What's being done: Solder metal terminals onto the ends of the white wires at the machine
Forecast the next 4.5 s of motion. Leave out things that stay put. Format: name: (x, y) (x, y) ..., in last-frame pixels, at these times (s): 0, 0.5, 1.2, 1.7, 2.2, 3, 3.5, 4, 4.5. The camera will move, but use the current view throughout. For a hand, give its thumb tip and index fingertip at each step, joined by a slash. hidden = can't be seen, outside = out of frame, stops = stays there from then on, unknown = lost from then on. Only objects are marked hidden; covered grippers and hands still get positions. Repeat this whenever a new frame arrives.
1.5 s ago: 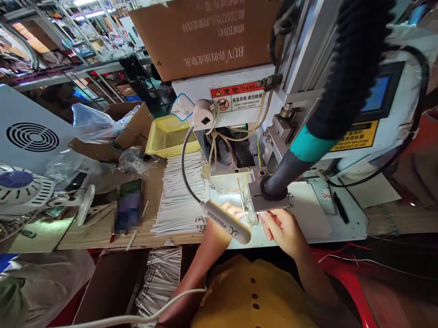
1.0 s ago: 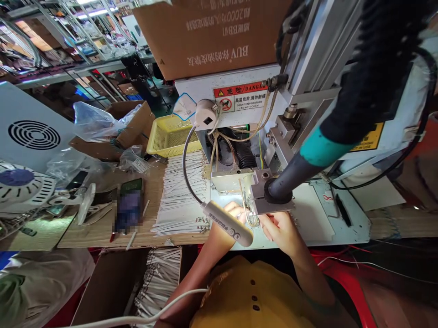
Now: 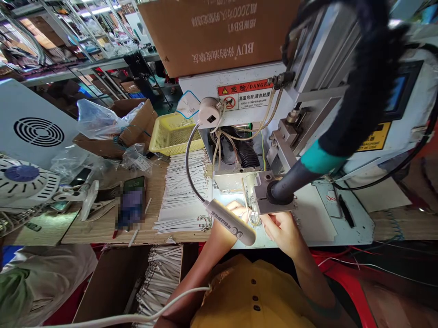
white wire: (244, 216) (244, 216) (244, 216) (184, 228) hidden hidden hidden hidden hidden
white wire: hidden hidden hidden hidden hidden (235, 213) (243, 215) stops
small metal terminal: hidden hidden hidden hidden hidden (287, 214) (259, 215) hidden hidden
left hand: (244, 212)/(253, 222) (245, 211)/(255, 220) (247, 211)/(259, 219) (195, 220)/(199, 215) (195, 196)/(198, 197) (230, 219)/(242, 218) (249, 211)/(257, 214) (252, 210)/(258, 211) (249, 209)/(258, 218)
right hand: (258, 212)/(265, 223) (259, 213)/(267, 223) (258, 213)/(266, 225) (304, 206)/(306, 207) unknown

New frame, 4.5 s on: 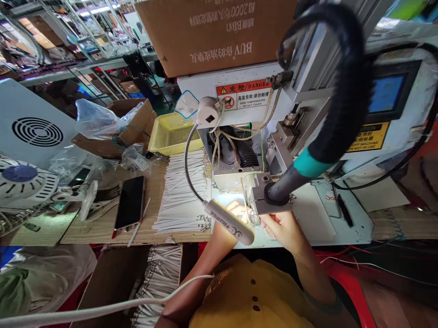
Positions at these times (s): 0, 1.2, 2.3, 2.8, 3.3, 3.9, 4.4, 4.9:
white wire: (243, 216) (187, 201) hidden hidden hidden hidden hidden hidden
white wire: hidden hidden (190, 199) (216, 202) (242, 212) (243, 214) stops
small metal terminal: hidden hidden (293, 213) (268, 220) (257, 214) hidden hidden hidden
left hand: (249, 209)/(257, 218) (192, 199)/(195, 200) (193, 199)/(199, 196) (221, 211)/(230, 210) (247, 211)/(254, 221) (248, 211)/(252, 223) (246, 210)/(248, 229) (245, 211)/(248, 228)
right hand: (257, 210)/(266, 222) (299, 212)/(300, 211) (298, 213)/(294, 214) (272, 214)/(272, 222) (260, 211)/(266, 223) stops

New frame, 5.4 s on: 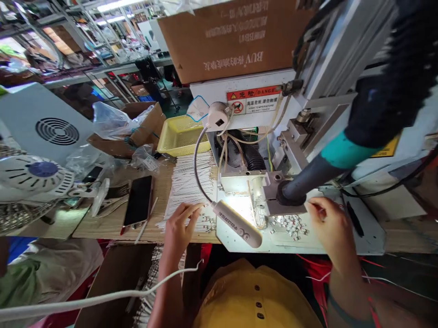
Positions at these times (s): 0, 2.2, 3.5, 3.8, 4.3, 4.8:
white wire: hidden (248, 217) (248, 217) (250, 218) (187, 218) hidden
left hand: (200, 212)/(206, 207) (253, 211)/(252, 229) (253, 211)/(254, 230) (249, 217)/(255, 230) (195, 218)/(199, 213) (198, 203)/(200, 202)
right hand: (309, 205)/(307, 205) (264, 213)/(270, 224) (264, 215)/(271, 227) (268, 223)/(268, 232) (312, 233)/(312, 232) unknown

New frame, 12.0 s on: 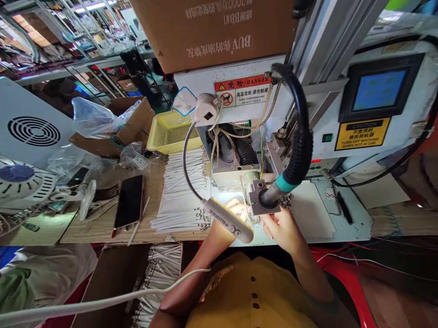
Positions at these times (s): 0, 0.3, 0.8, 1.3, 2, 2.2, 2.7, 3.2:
white wire: (242, 212) (242, 212) (185, 212) hidden hidden hidden hidden hidden
small metal terminal: hidden hidden hidden (291, 205) (264, 219) (265, 217) (256, 216) hidden
left hand: (244, 210)/(245, 222) (245, 210)/(247, 223) (191, 212)/(195, 208) (198, 195)/(202, 193) (238, 211)/(247, 217) (243, 212)/(248, 220) (247, 210)/(252, 216) (244, 211)/(240, 221)
right hand: (258, 210)/(265, 219) (257, 209)/(264, 218) (298, 209)/(297, 211) (298, 207)/(300, 205) (267, 215)/(264, 217) (271, 213)/(267, 213) (257, 208)/(264, 221) (257, 209)/(265, 217)

